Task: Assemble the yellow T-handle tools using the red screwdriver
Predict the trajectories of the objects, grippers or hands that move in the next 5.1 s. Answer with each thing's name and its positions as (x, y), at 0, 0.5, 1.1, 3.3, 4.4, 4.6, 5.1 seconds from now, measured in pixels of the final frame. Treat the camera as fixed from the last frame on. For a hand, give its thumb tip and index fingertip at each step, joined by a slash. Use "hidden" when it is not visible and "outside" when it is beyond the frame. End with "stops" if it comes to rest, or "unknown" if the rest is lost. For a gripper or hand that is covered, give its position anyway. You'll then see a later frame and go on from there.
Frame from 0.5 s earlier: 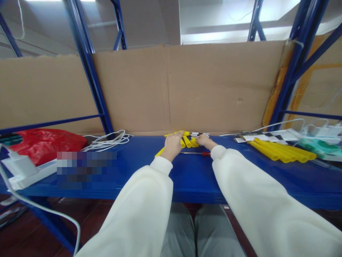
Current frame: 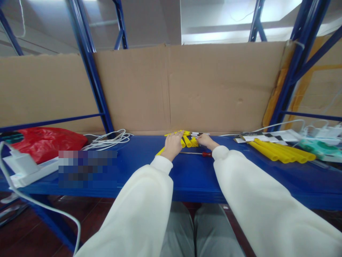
yellow T-handle tool: (168, 146) (168, 146) (180, 138) (167, 138) stops
yellow T-handle tool: (269, 149) (269, 149) (269, 149) (269, 149) (255, 128) (220, 121) (185, 133)
black and white packaging card: hidden hidden hidden hidden (242, 117) (207, 112) (187, 131)
left hand: (178, 140)/(183, 132) (178, 139)/(183, 131) (180, 141)/(190, 135) (167, 146)/(168, 138) (174, 137)/(176, 126) (180, 134)/(177, 123) (181, 134)/(185, 130)

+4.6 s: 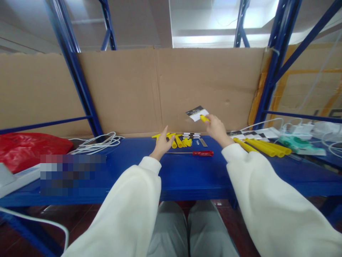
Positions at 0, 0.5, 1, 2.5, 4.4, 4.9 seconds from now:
yellow T-handle tool: (208, 121) (176, 134) (176, 135) (168, 136) (162, 138) (166, 138)
black and white packaging card: (197, 113) (178, 132) (177, 135) (176, 134) (173, 141) (172, 141)
left hand: (172, 135)/(169, 125) (173, 135)/(176, 131) (179, 143)/(181, 140) (168, 133)/(164, 127) (162, 132)/(153, 128) (161, 126)/(164, 126)
right hand: (205, 122)/(203, 117) (187, 136)/(183, 130) (183, 139)/(181, 131) (183, 132)/(187, 135) (180, 134)/(185, 138) (178, 139)/(177, 139)

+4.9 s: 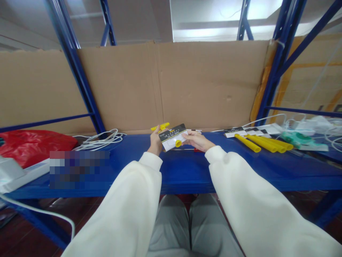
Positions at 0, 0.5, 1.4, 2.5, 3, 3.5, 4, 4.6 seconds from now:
red-handled screwdriver: (194, 149) (194, 149) (194, 149) (194, 149) (194, 149) (194, 149) (196, 148) (203, 143)
yellow T-handle tool: (167, 134) (153, 136) (160, 142) (168, 149) (167, 150) (167, 151) (163, 150) (162, 154)
black and white packaging card: (174, 137) (179, 134) (193, 128) (193, 125) (193, 129) stops
left hand: (162, 122)/(165, 123) (154, 129)/(148, 127) (161, 134)/(161, 130) (170, 130)/(171, 130) unknown
right hand: (180, 135)/(179, 135) (183, 130)/(183, 131) (199, 124)/(201, 124) (196, 125)/(198, 123) (194, 127)/(196, 125) (202, 126)/(201, 125) (195, 151)/(197, 150) (204, 146)/(205, 143)

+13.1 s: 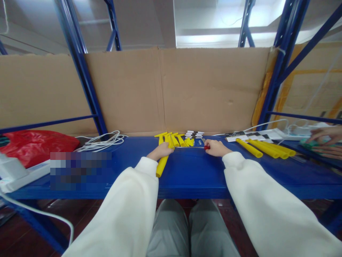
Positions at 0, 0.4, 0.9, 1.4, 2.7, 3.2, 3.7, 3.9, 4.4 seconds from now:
right hand: (208, 150)/(204, 148) (207, 151)/(205, 151) (207, 152)/(203, 152) (195, 148)/(191, 148) (180, 144)/(179, 145) (181, 143)/(178, 145) (200, 141)/(197, 143) (205, 145)/(202, 146) (202, 144)/(200, 146)

